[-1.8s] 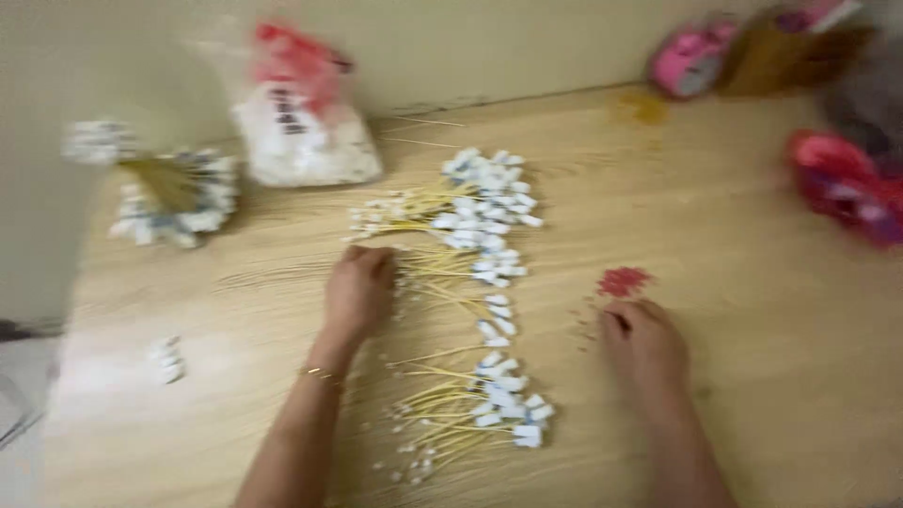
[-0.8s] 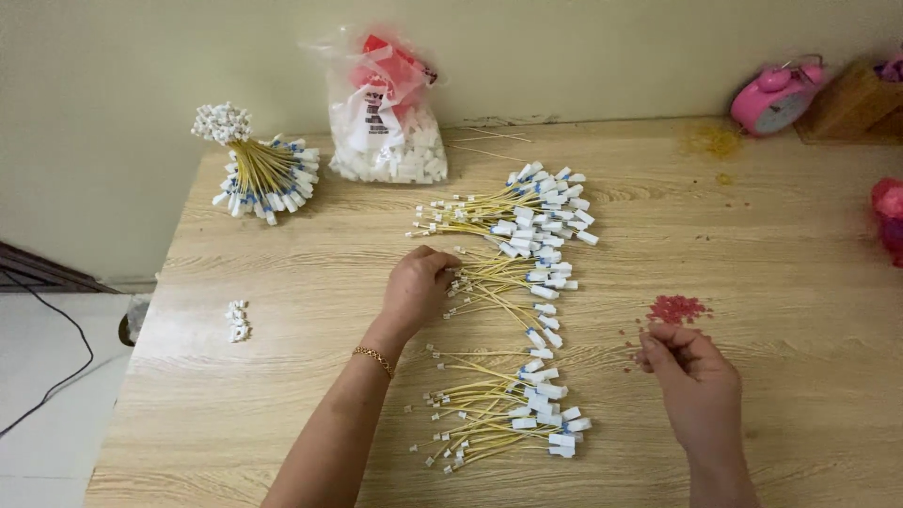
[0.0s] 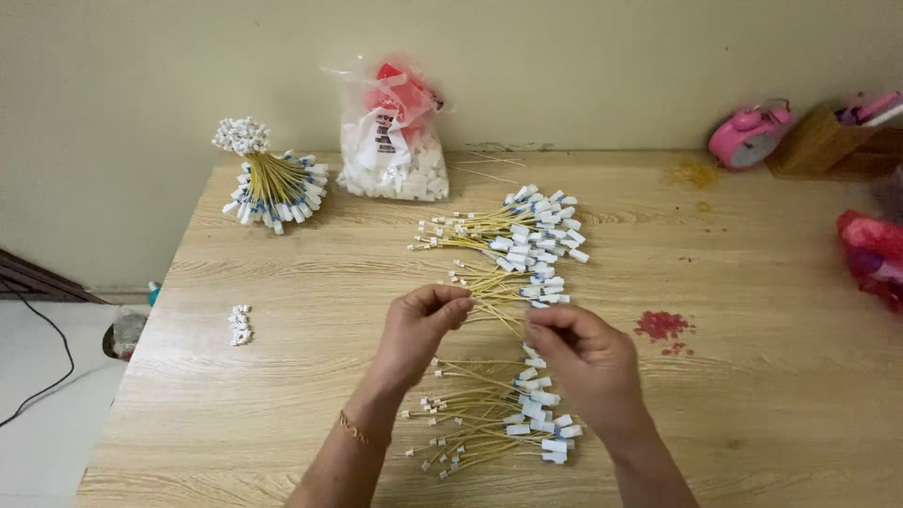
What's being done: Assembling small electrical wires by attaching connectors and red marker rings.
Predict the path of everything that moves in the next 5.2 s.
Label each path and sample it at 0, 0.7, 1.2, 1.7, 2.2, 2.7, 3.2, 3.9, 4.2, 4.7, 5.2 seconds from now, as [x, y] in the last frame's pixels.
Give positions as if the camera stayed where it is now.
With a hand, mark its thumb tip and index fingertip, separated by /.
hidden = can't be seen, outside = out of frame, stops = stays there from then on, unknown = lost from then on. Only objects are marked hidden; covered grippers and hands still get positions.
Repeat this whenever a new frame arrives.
yellow wire with white connectors: [508, 299] [525, 358] [519, 385] [508, 384] hidden hidden hidden hidden hidden hidden hidden
yellow wire with white connectors: hidden hidden hidden hidden hidden hidden [512, 321] [533, 359] [535, 365] [520, 387] [492, 393]
left hand: [464, 305]/[467, 300] [486, 347]/[486, 325] [474, 378]/[474, 344] [463, 386]/[469, 364] [446, 315]/[443, 303] [467, 306]/[463, 298] [471, 312]/[469, 307] [490, 353]/[490, 321] [491, 356]/[491, 323] [474, 384]/[478, 341] [441, 384]/[446, 365]
right hand: [538, 333]/[535, 319] [501, 356]/[502, 344] [509, 383]/[503, 376] [550, 365]/[550, 359] [613, 350]/[621, 351] [627, 346]/[630, 341] [547, 350]/[540, 338] [507, 360]/[512, 351] [507, 364]/[505, 355] [500, 385]/[493, 378] [613, 362]/[617, 365]

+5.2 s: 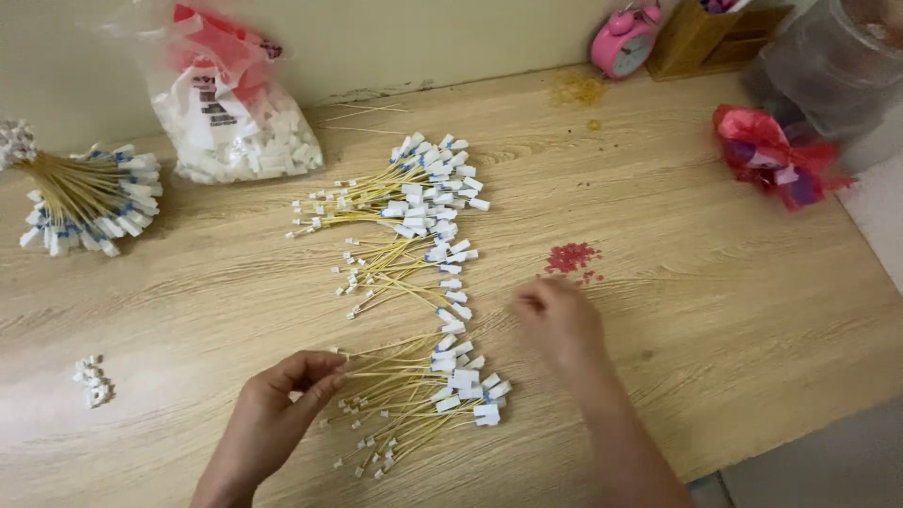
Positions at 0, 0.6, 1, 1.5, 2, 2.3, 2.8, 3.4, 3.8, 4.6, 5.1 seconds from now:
yellow wire with white connectors: hidden hidden [397, 279] [390, 297] [407, 304] [416, 323] [409, 348] [413, 350] [416, 359] [408, 366] hidden
left hand: [339, 382]/[342, 359] [345, 283]/[340, 271] [352, 283]/[343, 276] [338, 318]/[341, 306] [353, 337]/[348, 315] [354, 344]/[346, 315] [362, 351]/[357, 322] [360, 356]/[356, 322] [360, 360]/[355, 321] [341, 376]/[348, 364] [339, 294]/[331, 281]
right hand: [514, 304]/[520, 304] [529, 299]/[538, 296] [538, 299]/[541, 291] [522, 289]/[528, 287] [401, 337]/[389, 329] [382, 350]/[374, 341] [371, 357]/[369, 345] [377, 361]/[372, 353] [388, 368]/[378, 362] [523, 296]/[531, 296] [531, 280]/[544, 281]

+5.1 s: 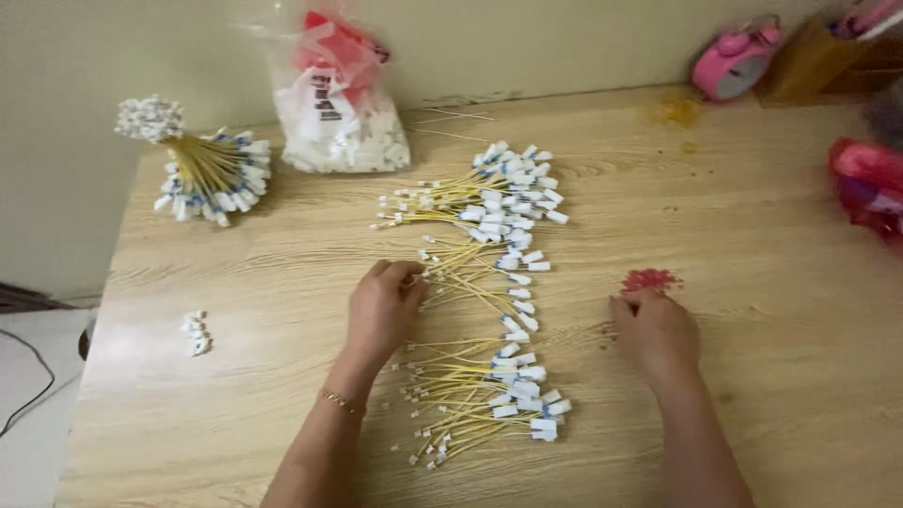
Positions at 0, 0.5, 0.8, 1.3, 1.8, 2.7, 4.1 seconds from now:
yellow wire with white connectors: hidden hidden [457, 252] [516, 281] [498, 334] [504, 346] [493, 355]
left hand: [422, 285]/[416, 271] [425, 287]/[420, 278] [414, 264]/[408, 260] [434, 313]/[439, 299] [450, 333]/[447, 310] [452, 338]/[449, 318] [454, 354]/[451, 339]
right hand: [612, 301]/[625, 305] [613, 299]/[616, 289] [585, 304]/[577, 294] [474, 330]/[471, 319] [466, 341]/[466, 327] [474, 349]/[468, 339] [469, 354]/[461, 347]

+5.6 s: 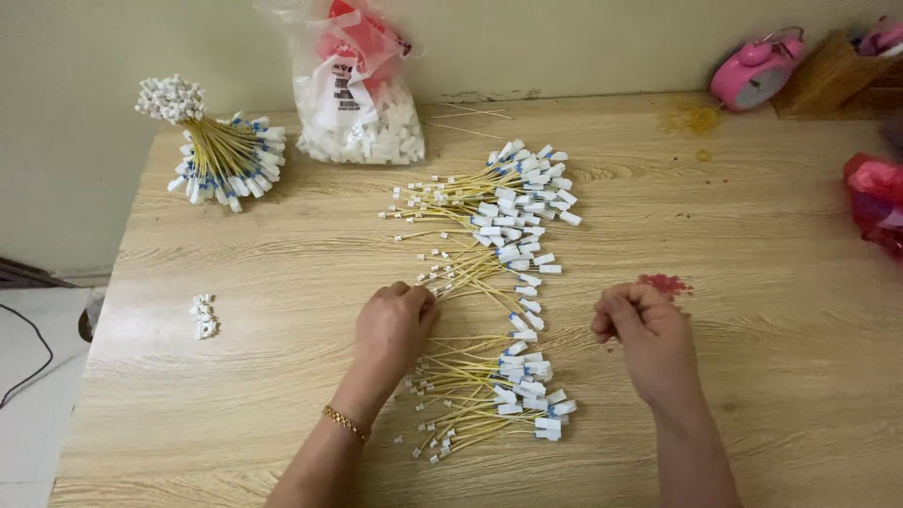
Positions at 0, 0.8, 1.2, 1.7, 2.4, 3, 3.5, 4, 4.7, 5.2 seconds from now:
yellow wire with white connectors: [477, 279] [479, 278] [496, 341] [502, 349] [507, 376] hidden hidden hidden hidden hidden
left hand: [436, 310]/[426, 306] [425, 300]/[428, 293] [452, 334]/[456, 321] [452, 343]/[449, 320] [448, 369]/[449, 335] [411, 327]/[413, 316] [441, 246]/[439, 241] [424, 270]/[419, 259] [409, 290]/[394, 275] [402, 286]/[398, 283]
right hand: [614, 299]/[604, 304] [490, 335]/[485, 324] [471, 337]/[468, 325] [469, 349]/[471, 345] [475, 368]/[470, 360] [610, 334]/[622, 332] [611, 328]/[618, 327] [622, 319]/[614, 308] [599, 317]/[591, 308] [582, 317]/[576, 304]

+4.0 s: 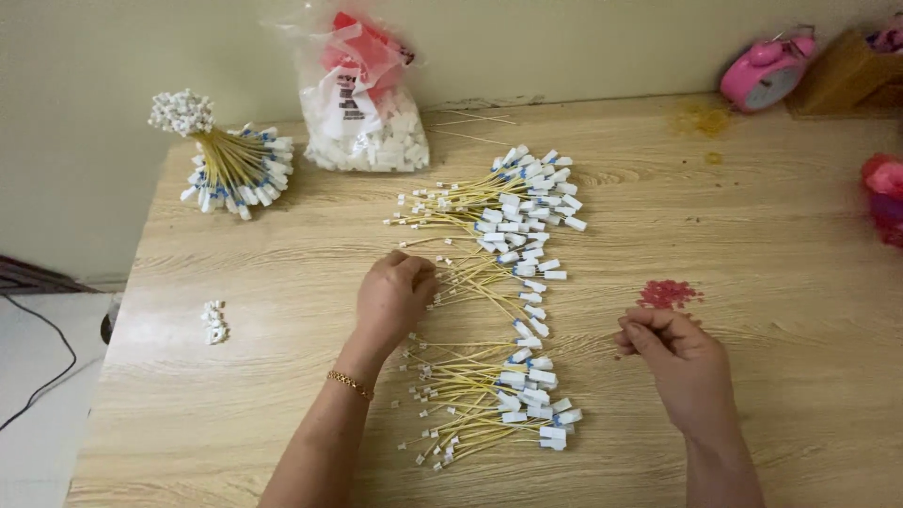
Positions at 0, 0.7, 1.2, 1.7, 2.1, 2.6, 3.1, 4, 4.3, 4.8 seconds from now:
yellow wire with white connectors: hidden [464, 282] [468, 277] [491, 305] [504, 347] [505, 354] [497, 383] hidden hidden hidden
left hand: [434, 279]/[429, 268] [419, 299]/[405, 285] [412, 295]/[408, 292] [445, 319]/[455, 312] [456, 336]/[454, 313] [459, 347]/[456, 318] [444, 370]/[443, 336] [453, 297]/[442, 291] [455, 301]/[445, 301] [436, 289]/[428, 288]
right hand: [635, 328]/[627, 317] [612, 326]/[603, 317] [594, 327]/[587, 314] [499, 336]/[491, 325] [480, 348]/[478, 334] [477, 357]/[480, 341] [473, 385]/[466, 377] [660, 361]/[660, 349] [630, 366]/[635, 359] [606, 358]/[613, 357]

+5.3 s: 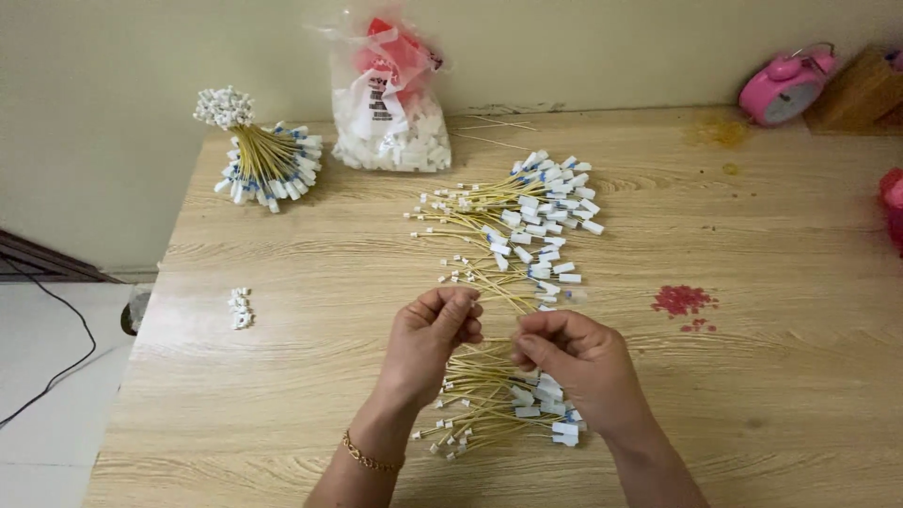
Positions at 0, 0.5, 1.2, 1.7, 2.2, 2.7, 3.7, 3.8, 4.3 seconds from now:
yellow wire with white connectors: [519, 295] [519, 320] [521, 332] [526, 337] [477, 340] hidden hidden hidden hidden
yellow wire with white connectors: hidden hidden hidden hidden hidden [499, 290] [504, 297] [502, 303] [513, 337]
left hand: [461, 297]/[475, 299] [470, 310]/[482, 322] [475, 313]/[488, 333] [476, 313]/[488, 340] [429, 338]/[440, 345] [460, 277]/[460, 274] [452, 312]/[456, 304] [449, 317]/[455, 307] [465, 327]/[475, 321]
right hand: [531, 341]/[523, 326] [500, 325]/[500, 312] [497, 333]/[497, 321] [503, 337]/[494, 325] [488, 353]/[480, 344] [667, 359]/[671, 348] [643, 348]/[648, 340] [638, 344]/[644, 340] [607, 338]/[610, 335]

